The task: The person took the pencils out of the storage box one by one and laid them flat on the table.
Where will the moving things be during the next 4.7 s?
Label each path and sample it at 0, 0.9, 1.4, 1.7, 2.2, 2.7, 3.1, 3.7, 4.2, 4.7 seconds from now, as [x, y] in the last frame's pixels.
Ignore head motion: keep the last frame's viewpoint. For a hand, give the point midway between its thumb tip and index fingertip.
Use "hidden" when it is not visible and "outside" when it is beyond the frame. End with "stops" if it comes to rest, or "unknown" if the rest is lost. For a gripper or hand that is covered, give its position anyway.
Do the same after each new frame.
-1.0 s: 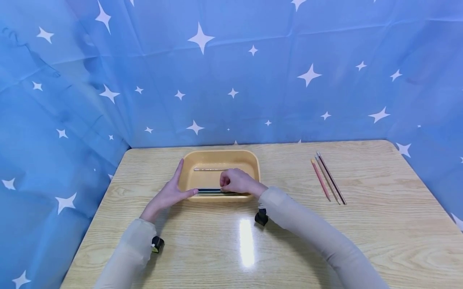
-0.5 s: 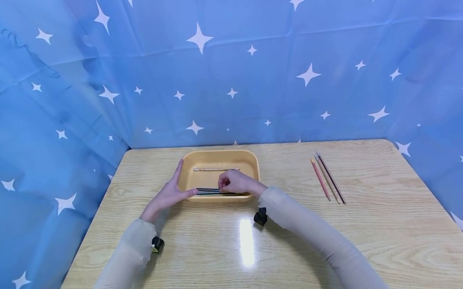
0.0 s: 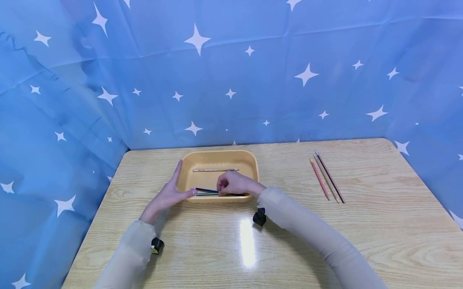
black striped pencil: [219, 192] [216, 184] [218, 178] [223, 177] [238, 173] [267, 176] [283, 178] [314, 178] [333, 178] [338, 176]
right hand: [224, 194] [220, 186] [220, 178] [225, 176] [241, 172] [270, 173] [286, 175] [317, 173] [336, 173] [342, 172]

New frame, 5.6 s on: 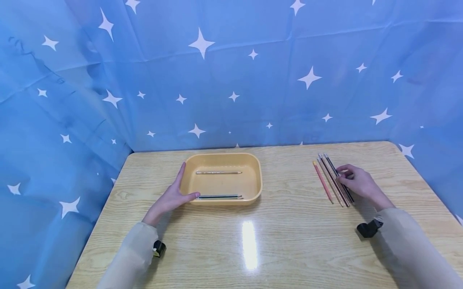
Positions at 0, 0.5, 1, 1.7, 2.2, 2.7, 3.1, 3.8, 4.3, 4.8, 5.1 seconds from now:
right hand: [343, 174] [341, 170] [315, 172] [282, 180] [256, 179] [240, 183] [233, 190] [228, 196] [231, 199] [229, 195] [228, 189]

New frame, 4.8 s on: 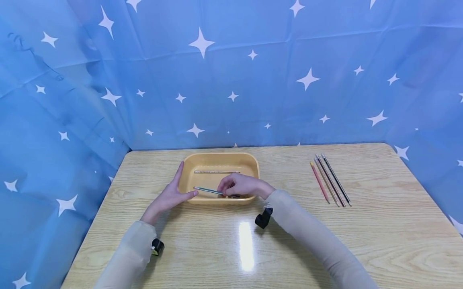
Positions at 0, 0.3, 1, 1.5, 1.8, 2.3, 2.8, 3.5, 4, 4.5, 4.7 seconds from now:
teal pencil: [216, 192] [218, 186] [231, 175] [253, 174] [264, 174] [290, 178] [313, 180] [336, 177] [341, 173] stops
right hand: [227, 194] [226, 189] [238, 177] [260, 176] [272, 177] [298, 180] [321, 181] [343, 177] [347, 173] stops

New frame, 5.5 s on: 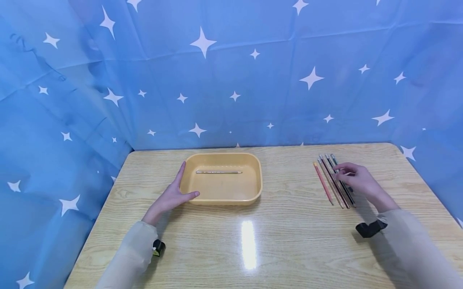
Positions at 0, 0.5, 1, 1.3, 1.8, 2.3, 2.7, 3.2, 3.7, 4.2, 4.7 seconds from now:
right hand: [340, 172] [319, 177] [297, 181] [284, 180] [263, 181] [247, 185] [236, 189] [229, 192] [225, 197] stops

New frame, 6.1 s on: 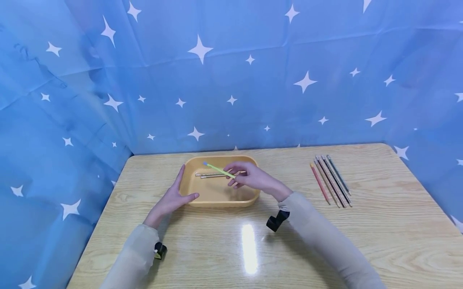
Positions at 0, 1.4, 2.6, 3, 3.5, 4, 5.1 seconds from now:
yellow-green pencil: [226, 173] [302, 173] [312, 180] stops
right hand: [235, 175] [312, 175] [321, 179] [319, 180] [302, 177] [279, 175] [234, 177]

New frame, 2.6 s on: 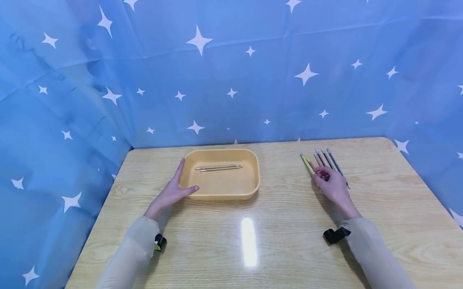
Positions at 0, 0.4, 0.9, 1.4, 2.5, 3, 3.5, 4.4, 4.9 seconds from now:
right hand: [321, 174] [319, 174] [302, 171] [278, 170] [233, 171] [227, 170] [227, 171] [230, 177] [227, 175]

